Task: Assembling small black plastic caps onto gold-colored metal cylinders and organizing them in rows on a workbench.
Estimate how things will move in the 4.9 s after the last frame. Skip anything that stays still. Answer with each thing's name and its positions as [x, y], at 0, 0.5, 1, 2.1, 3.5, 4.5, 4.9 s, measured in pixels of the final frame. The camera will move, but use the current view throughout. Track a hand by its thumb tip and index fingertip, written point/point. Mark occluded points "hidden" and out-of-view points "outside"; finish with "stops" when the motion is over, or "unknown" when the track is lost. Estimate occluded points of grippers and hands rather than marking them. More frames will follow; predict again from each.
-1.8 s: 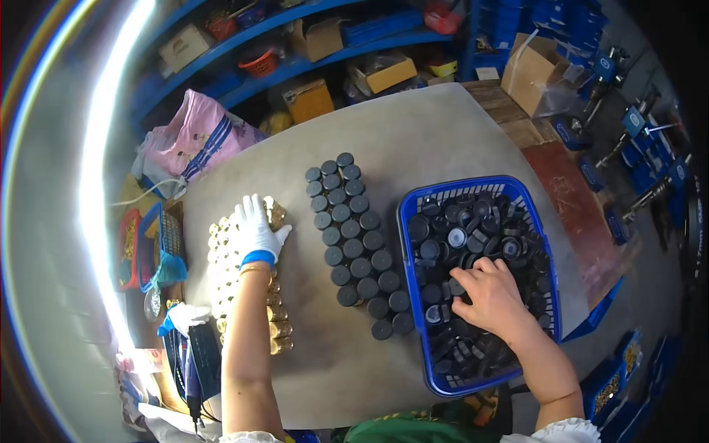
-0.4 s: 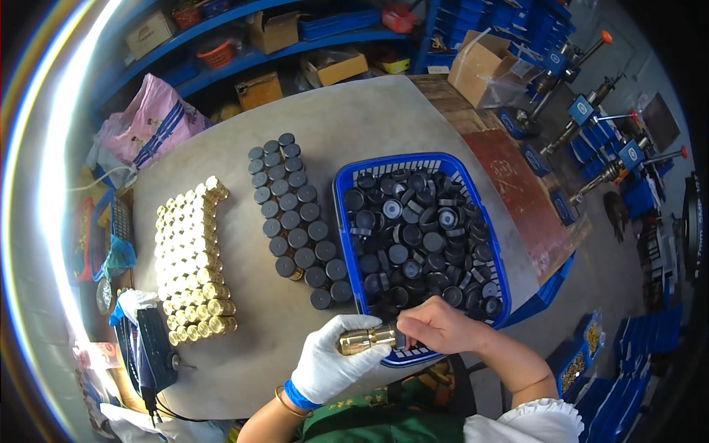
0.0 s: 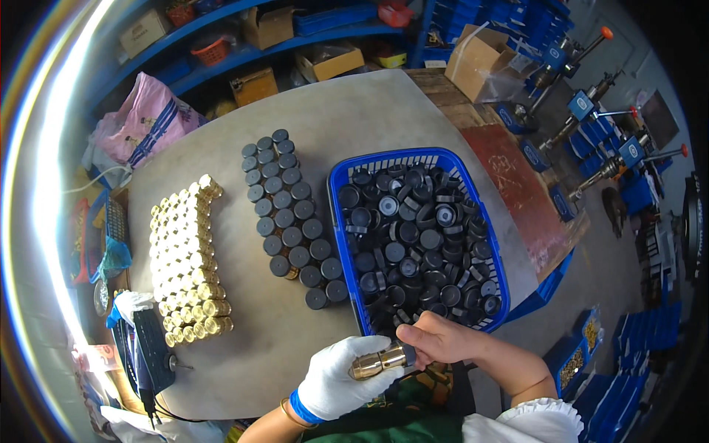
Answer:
gold metal cylinder: [379, 361] [360, 323] [358, 327] [292, 294] hidden hidden hidden
gold metal cylinder: hidden hidden hidden hidden [344, 315] [354, 351] [354, 362]
black plastic cap: [409, 356] [330, 318] [330, 330] [282, 293] [290, 285] stops
black plastic cap: hidden [392, 300] [388, 323] hidden hidden hidden hidden
black plastic cap: hidden hidden hidden hidden [377, 309] [386, 355] [384, 365]
left hand: [394, 370]/[378, 343] [370, 326]/[339, 292] [371, 334]/[347, 316] [300, 296]/[263, 261] [354, 316]/[342, 301] [367, 351]/[366, 344] [366, 360]/[363, 351]
right hand: [396, 338]/[412, 358] [400, 308]/[393, 292] [394, 343]/[384, 305] [393, 293]/[390, 271] [384, 332]/[373, 291] [394, 369]/[382, 346] [389, 377]/[382, 355]

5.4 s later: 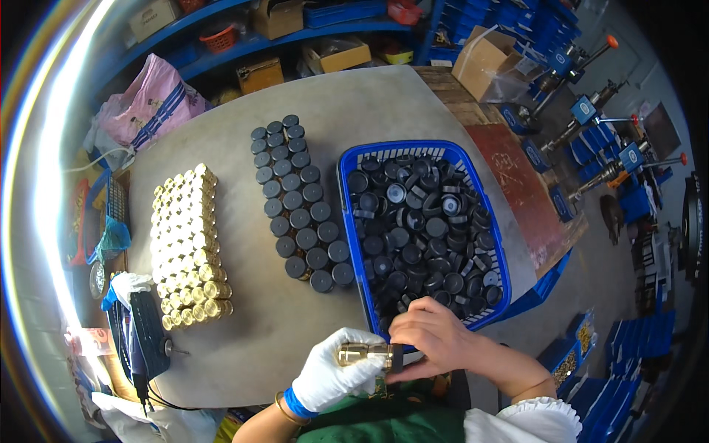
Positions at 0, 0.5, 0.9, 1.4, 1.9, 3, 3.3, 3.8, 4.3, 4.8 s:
gold metal cylinder: [364, 354] [339, 333] [353, 328] [351, 336] [357, 342] hidden hidden hidden hidden hidden
gold metal cylinder: hidden hidden hidden hidden hidden hidden hidden [345, 332] [347, 340] [357, 355]
black plastic cap: [397, 358] [345, 329] [324, 333] [324, 340] [328, 346] [300, 290] stops
black plastic cap: hidden hidden [382, 322] [380, 329] [388, 339] hidden hidden hidden hidden hidden
black plastic cap: hidden hidden hidden hidden hidden hidden hidden [376, 330] [378, 339] [388, 353]
left hand: [383, 363]/[377, 347] [367, 343]/[343, 305] [366, 332]/[341, 316] [369, 341]/[342, 323] [376, 351]/[347, 322] [244, 306]/[203, 277] [235, 328]/[217, 300] [340, 329]/[335, 321] [362, 346]/[352, 329] [375, 364]/[363, 344]
right hand: [387, 376]/[396, 342] [393, 296]/[392, 284] [389, 343]/[375, 283] [387, 350]/[378, 317] [381, 355]/[385, 325] [404, 333]/[397, 320] [403, 321]/[399, 311] [376, 346]/[354, 306] [379, 359]/[376, 324] [385, 367]/[385, 341]

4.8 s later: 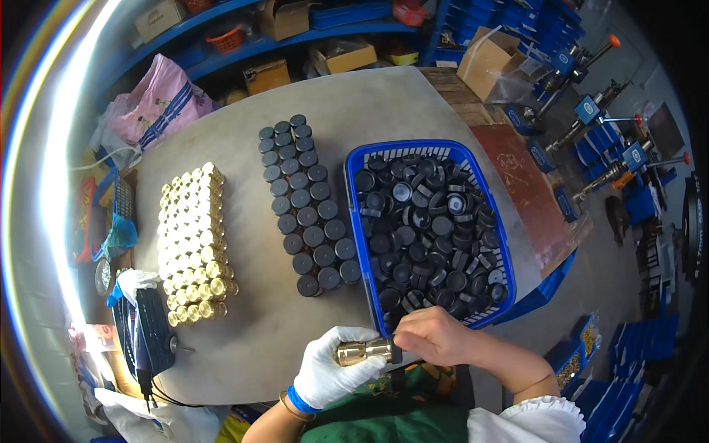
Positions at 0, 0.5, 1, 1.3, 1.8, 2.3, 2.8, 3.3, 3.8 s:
gold metal cylinder: [364, 351] [364, 345] [368, 328] [358, 329] [355, 332] [352, 328] [354, 324] [245, 172] [257, 154]
black plastic cap: [395, 349] [386, 335] [339, 329] [331, 334] [326, 333] [323, 327] [323, 324] [232, 169] [252, 141]
black plastic cap: hidden hidden [395, 316] [387, 325] [387, 330] [384, 328] [386, 323] hidden hidden
left hand: [382, 360]/[370, 340] [381, 357]/[362, 323] [372, 332]/[359, 316] [370, 332]/[352, 318] [367, 334]/[346, 316] [369, 332]/[350, 308] [377, 343]/[351, 303] [251, 177]/[234, 159] [248, 170]/[231, 145]
right hand: [391, 363]/[392, 338] [393, 308]/[397, 295] [400, 333]/[383, 302] [393, 343]/[378, 307] [390, 350]/[376, 322] [388, 347]/[379, 309] [376, 334]/[383, 311] [454, 224]/[463, 201] [455, 225]/[460, 202]

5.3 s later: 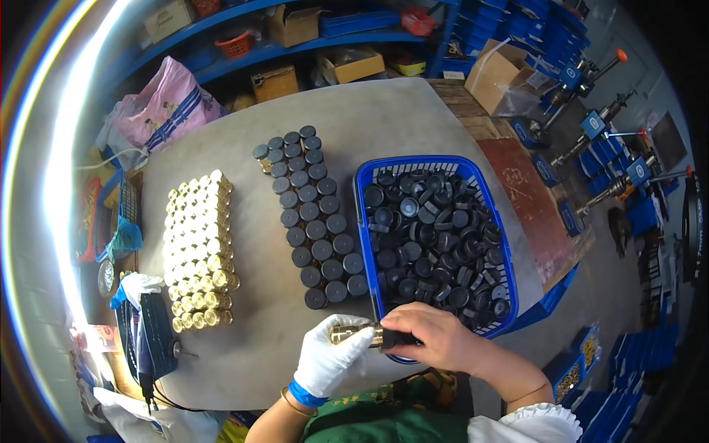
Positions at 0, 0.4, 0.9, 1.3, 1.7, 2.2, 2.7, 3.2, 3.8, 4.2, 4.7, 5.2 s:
gold metal cylinder: [357, 336] [362, 343] [370, 343] [377, 344] [390, 339] [382, 330] [372, 334] [367, 336] [368, 340] [372, 344] [262, 186] [266, 178]
black plastic cap: [389, 337] [394, 344] [403, 339] [412, 344] [415, 329] [354, 330] [346, 336] [344, 332] [341, 336] [346, 354] [253, 178] [260, 164]
black plastic cap: hidden hidden hidden hidden hidden [412, 329] [401, 333] [399, 338] [397, 345] [400, 337] hidden hidden
black plastic cap: hidden hidden hidden hidden hidden hidden hidden hidden hidden hidden [452, 248] [439, 238]
left hand: [372, 335]/[364, 326] [377, 340]/[370, 331] [385, 344]/[376, 329] [393, 347]/[385, 334] [413, 355]/[394, 315] [383, 331]/[365, 316] [388, 338]/[364, 309] [377, 335]/[369, 311] [384, 343]/[367, 312] [388, 356]/[372, 318] [263, 188]/[238, 161] [244, 215]/[214, 178]
right hand: [391, 354]/[382, 321] [394, 360]/[387, 332] [400, 364]/[395, 327] [397, 349]/[411, 337] [452, 274]/[461, 270] [403, 350]/[390, 291] [404, 351]/[396, 314] [407, 356]/[390, 344] [400, 354]/[398, 334] [389, 329]/[399, 332] [442, 252]/[454, 247] [438, 244]/[441, 237]

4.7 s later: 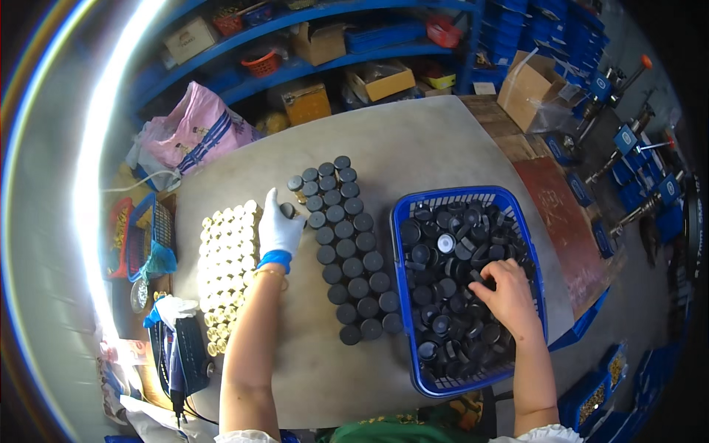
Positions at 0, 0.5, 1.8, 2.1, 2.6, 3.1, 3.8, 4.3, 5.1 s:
gold metal cylinder: hidden hidden [391, 369] [394, 375] [403, 378] [409, 378] [403, 369] [404, 366] [300, 225]
black plastic cap: [486, 281] [474, 274] [424, 374] [425, 373] [435, 382] [433, 371] [377, 373] [377, 369] [292, 215]
left hand: [298, 217]/[272, 190] [279, 245]/[247, 208] [408, 375]/[400, 357] [409, 377]/[403, 360] [417, 382]/[414, 368] [430, 389]/[417, 356] [417, 374]/[397, 354] [420, 376]/[399, 345] [301, 220]/[279, 197]
right hand: [476, 285]/[488, 280] [473, 280]/[476, 273] [426, 385]/[418, 356] [429, 390]/[420, 361] [427, 396]/[434, 367] [475, 303]/[495, 297] [436, 384]/[431, 352] [432, 375]/[433, 350] [497, 269]/[503, 259]

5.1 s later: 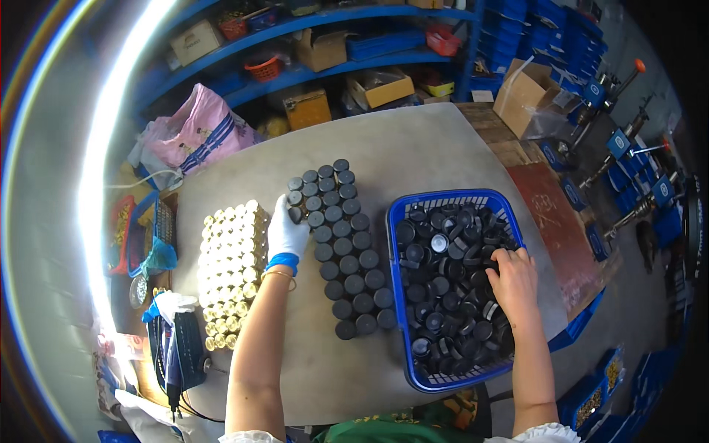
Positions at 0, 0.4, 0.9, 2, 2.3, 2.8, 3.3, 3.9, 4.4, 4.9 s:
gold metal cylinder: hidden hidden [338, 336] [408, 366] [407, 360] [393, 346] [397, 345] [398, 347] [395, 352] [399, 364]
black plastic cap: hidden [480, 269] [404, 346] [438, 363] [423, 354] [365, 347] [370, 347] [371, 349] [371, 354] [373, 371]
black plastic cap: hidden hidden hidden hidden hidden hidden [477, 279] [443, 299] [422, 352] [428, 360]
left hand: [303, 220]/[282, 197] [277, 297]/[241, 260] [332, 331]/[324, 321] [423, 376]/[413, 352] [423, 369]/[412, 334] [392, 343]/[386, 336] [395, 340]/[393, 332] [399, 342]/[395, 333] [408, 357]/[394, 339] [412, 373]/[396, 347]
right hand: [492, 269]/[497, 260] [482, 268]/[476, 251] [405, 362]/[397, 331] [431, 360]/[431, 355] [466, 283]/[488, 282] [475, 275]/[487, 273] [464, 285]/[473, 271] [450, 317]/[445, 290] [427, 367]/[418, 338] [415, 360]/[430, 352]

